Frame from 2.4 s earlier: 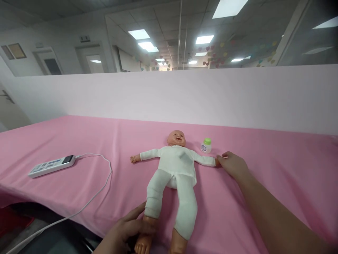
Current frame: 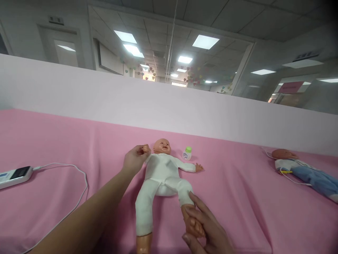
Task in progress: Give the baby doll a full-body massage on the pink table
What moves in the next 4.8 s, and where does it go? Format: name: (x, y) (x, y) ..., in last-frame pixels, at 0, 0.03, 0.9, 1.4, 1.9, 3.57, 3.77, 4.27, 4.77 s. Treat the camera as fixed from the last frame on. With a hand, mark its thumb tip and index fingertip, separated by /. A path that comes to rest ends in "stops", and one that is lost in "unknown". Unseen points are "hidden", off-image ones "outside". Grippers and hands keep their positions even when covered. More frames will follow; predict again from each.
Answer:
right hand: (186, 232)/(186, 208) (185, 229)/(186, 206) (175, 192)/(176, 179) unknown

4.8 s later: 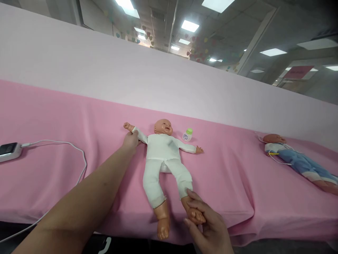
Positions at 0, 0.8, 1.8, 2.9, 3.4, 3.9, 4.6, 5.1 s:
left hand: (137, 131)/(138, 132) (157, 144)/(160, 135) (132, 131)/(135, 134) (155, 142)/(154, 133) (135, 130)/(135, 132) (141, 131)/(140, 132) (156, 144)/(157, 135) (135, 131)/(136, 132)
right hand: (186, 219)/(186, 202) (176, 179)/(177, 168) (185, 221)/(181, 205) (168, 173)/(167, 161) (185, 216)/(186, 201) (181, 215)/(182, 201) (174, 178)/(174, 167) (183, 215)/(184, 204)

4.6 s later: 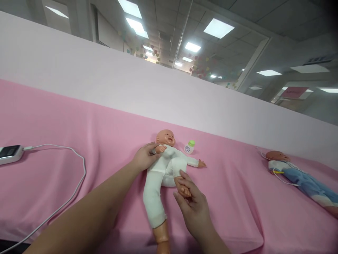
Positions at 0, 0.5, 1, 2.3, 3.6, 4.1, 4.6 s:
left hand: (160, 155)/(161, 145) (139, 139)/(140, 141) (146, 140)/(146, 141) (140, 139)/(141, 140) (151, 145)/(151, 146) unknown
right hand: (178, 194)/(178, 180) (186, 239)/(188, 225) (185, 232)/(187, 219) (180, 251)/(177, 230) (187, 223)/(188, 206) unknown

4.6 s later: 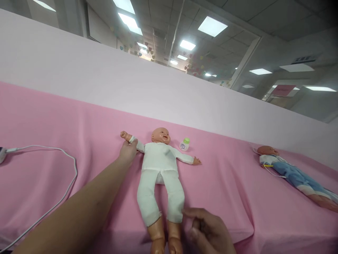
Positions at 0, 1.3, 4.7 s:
baby doll in white outfit: (160, 163) (157, 162) (152, 164)
left hand: (136, 140)/(134, 141) (133, 143)/(122, 135) unknown
right hand: (189, 231)/(183, 214) (180, 152)/(178, 154) (177, 158)/(175, 153)

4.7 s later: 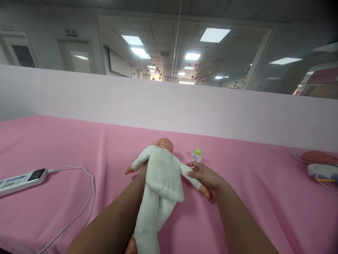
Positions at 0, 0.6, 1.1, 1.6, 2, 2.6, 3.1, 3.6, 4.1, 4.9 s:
baby doll in white outfit: (162, 180) (165, 180) (169, 180) (166, 175) stops

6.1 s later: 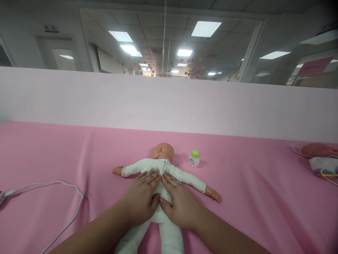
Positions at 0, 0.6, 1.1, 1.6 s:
left hand: (155, 195)/(164, 176) (158, 186)/(163, 170) (159, 188)/(163, 168) (158, 188)/(160, 165)
right hand: (163, 201)/(162, 176) (165, 189)/(165, 170) (165, 190)/(167, 167) (163, 192)/(168, 167)

